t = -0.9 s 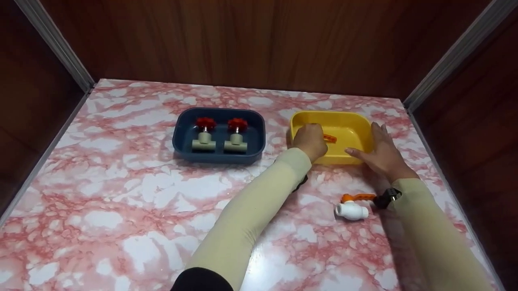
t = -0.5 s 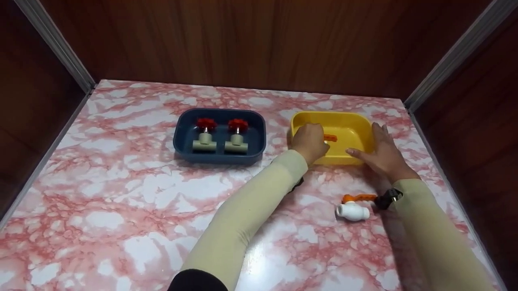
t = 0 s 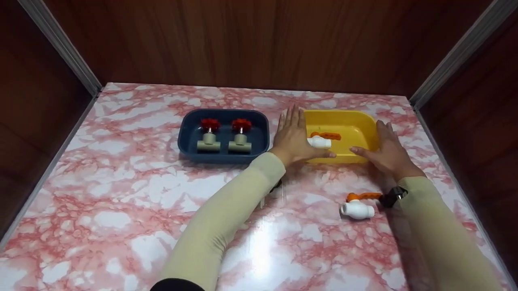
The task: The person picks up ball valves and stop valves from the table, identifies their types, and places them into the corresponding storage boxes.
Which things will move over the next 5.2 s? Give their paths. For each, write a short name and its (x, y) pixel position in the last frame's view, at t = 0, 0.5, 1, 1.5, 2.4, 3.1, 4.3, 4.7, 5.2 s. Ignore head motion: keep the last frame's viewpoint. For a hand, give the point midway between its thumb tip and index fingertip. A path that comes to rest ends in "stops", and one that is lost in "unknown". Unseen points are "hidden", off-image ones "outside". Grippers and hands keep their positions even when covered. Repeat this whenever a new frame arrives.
white ball valve with orange handle: (358, 207) (358, 207) (358, 207) (358, 207) (357, 207) (357, 202) (367, 164) (368, 148) (362, 131)
right hand: (369, 131) (369, 130) (385, 132) (391, 181) (363, 204) (360, 199) (381, 162) (382, 147) (372, 129)

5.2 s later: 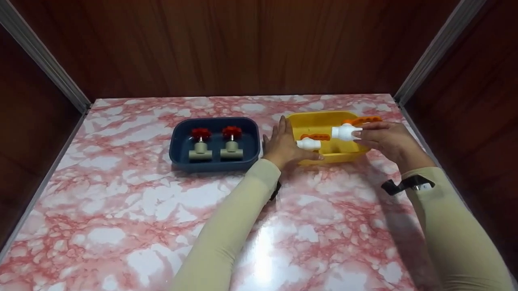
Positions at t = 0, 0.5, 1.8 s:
white ball valve with orange handle: (349, 130) (345, 126) (335, 139)
right hand: (358, 128) (352, 124) (346, 135)

